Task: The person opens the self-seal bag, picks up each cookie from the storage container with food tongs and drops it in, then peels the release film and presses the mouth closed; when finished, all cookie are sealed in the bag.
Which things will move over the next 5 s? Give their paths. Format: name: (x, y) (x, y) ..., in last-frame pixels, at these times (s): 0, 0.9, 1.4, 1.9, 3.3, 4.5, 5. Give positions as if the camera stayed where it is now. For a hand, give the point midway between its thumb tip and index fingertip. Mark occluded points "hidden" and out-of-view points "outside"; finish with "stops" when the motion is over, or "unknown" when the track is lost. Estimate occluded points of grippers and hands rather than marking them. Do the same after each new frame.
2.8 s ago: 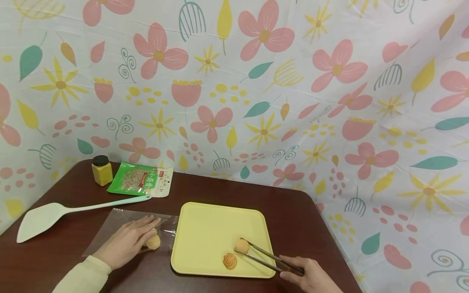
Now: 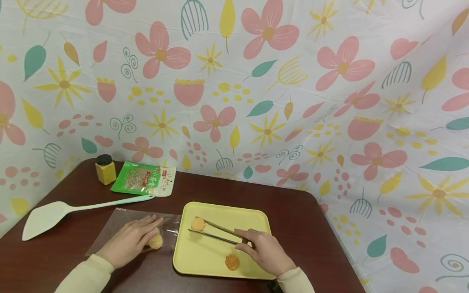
metal food tongs: (224, 234) (201, 236) (193, 237) (187, 236) (179, 231) (174, 231) (178, 232)
pale round cookie: (198, 225) (174, 231) (168, 232) (163, 231) hidden hidden hidden
right hand: (241, 240) (219, 241) (212, 240) (207, 238) (193, 231) (187, 230) (192, 232)

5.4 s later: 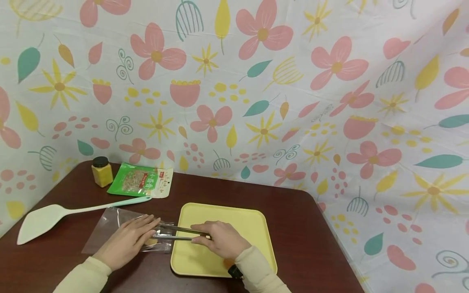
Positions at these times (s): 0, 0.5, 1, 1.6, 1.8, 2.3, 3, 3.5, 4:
metal food tongs: (183, 234) (197, 234) (219, 233) (249, 238) (255, 244) (262, 250) (267, 262) (266, 266) (266, 268)
right hand: (198, 234) (217, 235) (239, 238) (269, 242) (275, 247) (282, 256) (286, 263) (285, 266) (284, 274)

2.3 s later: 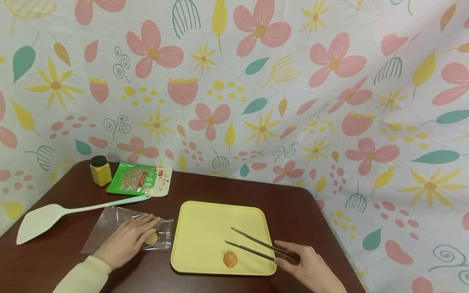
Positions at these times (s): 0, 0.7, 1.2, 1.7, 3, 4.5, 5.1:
metal food tongs: (262, 247) (266, 259) (266, 263) (265, 264) (263, 262) (244, 243) (226, 234)
golden swirl cookie: (230, 259) (230, 259) (230, 259) (230, 258) (230, 256) (213, 236) (197, 227)
right hand: (281, 253) (285, 259) (284, 262) (284, 270) (280, 268) (261, 248) (243, 240)

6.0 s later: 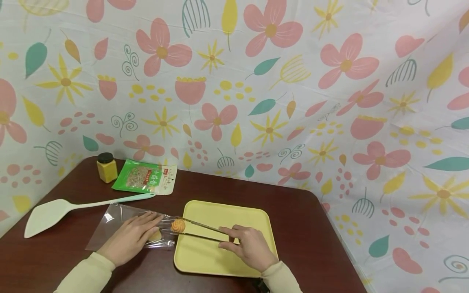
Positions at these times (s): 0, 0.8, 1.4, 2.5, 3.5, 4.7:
metal food tongs: (208, 232) (204, 230) (199, 232) (186, 226) (185, 229) (216, 232)
golden swirl cookie: (178, 225) (174, 227) (170, 229) (158, 225) (155, 228) (155, 229)
right hand: (225, 238) (220, 235) (216, 235) (202, 228) (202, 230) (237, 236)

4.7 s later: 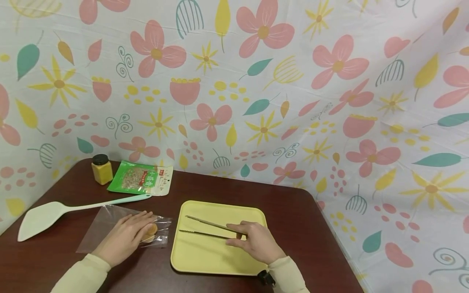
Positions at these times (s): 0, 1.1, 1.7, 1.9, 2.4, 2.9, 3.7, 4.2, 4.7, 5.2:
metal food tongs: (213, 230) (296, 236) (300, 241) (299, 241) (298, 243) (301, 255) stops
clear self-seal bag: (125, 228) (125, 228) (125, 227) (126, 227) (125, 227) (126, 228) (137, 229) (148, 224) (143, 223) (137, 222)
golden swirl cookie: (152, 230) (152, 230) (152, 230) (152, 230) (152, 230) (151, 225) (152, 228) (161, 220) (158, 213) hidden
left hand: (162, 222) (161, 223) (161, 222) (162, 222) (161, 223) (156, 219) (151, 212) (153, 205) (144, 202) (133, 204)
right hand: (234, 234) (309, 244) (313, 250) (313, 252) (310, 254) (312, 243) (220, 223) (180, 215) (171, 206) (161, 199)

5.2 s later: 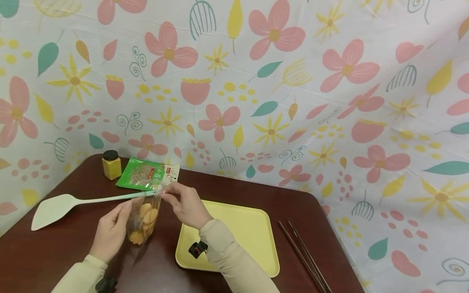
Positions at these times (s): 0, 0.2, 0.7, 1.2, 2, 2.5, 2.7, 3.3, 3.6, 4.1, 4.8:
left hand: (142, 200) (135, 200) (138, 198) (150, 205) (144, 206) (142, 207) (139, 204) (139, 200) (141, 205) (140, 199) (145, 196)
right hand: (168, 196) (166, 196) (168, 197) (171, 194) (178, 195) (178, 198) (180, 198) (180, 199) (181, 200) (184, 198) (186, 189)

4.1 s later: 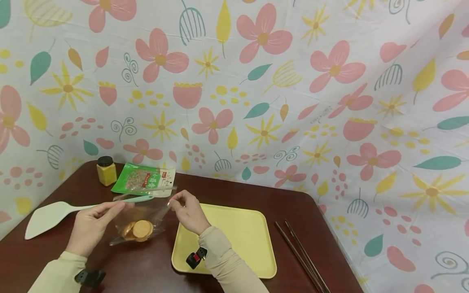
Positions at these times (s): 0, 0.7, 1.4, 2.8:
clear self-seal bag: (140, 218) (140, 222) (136, 230) (136, 230)
left hand: (134, 203) (139, 199) (143, 205) (143, 203)
right hand: (178, 201) (180, 191) (137, 202) (143, 199)

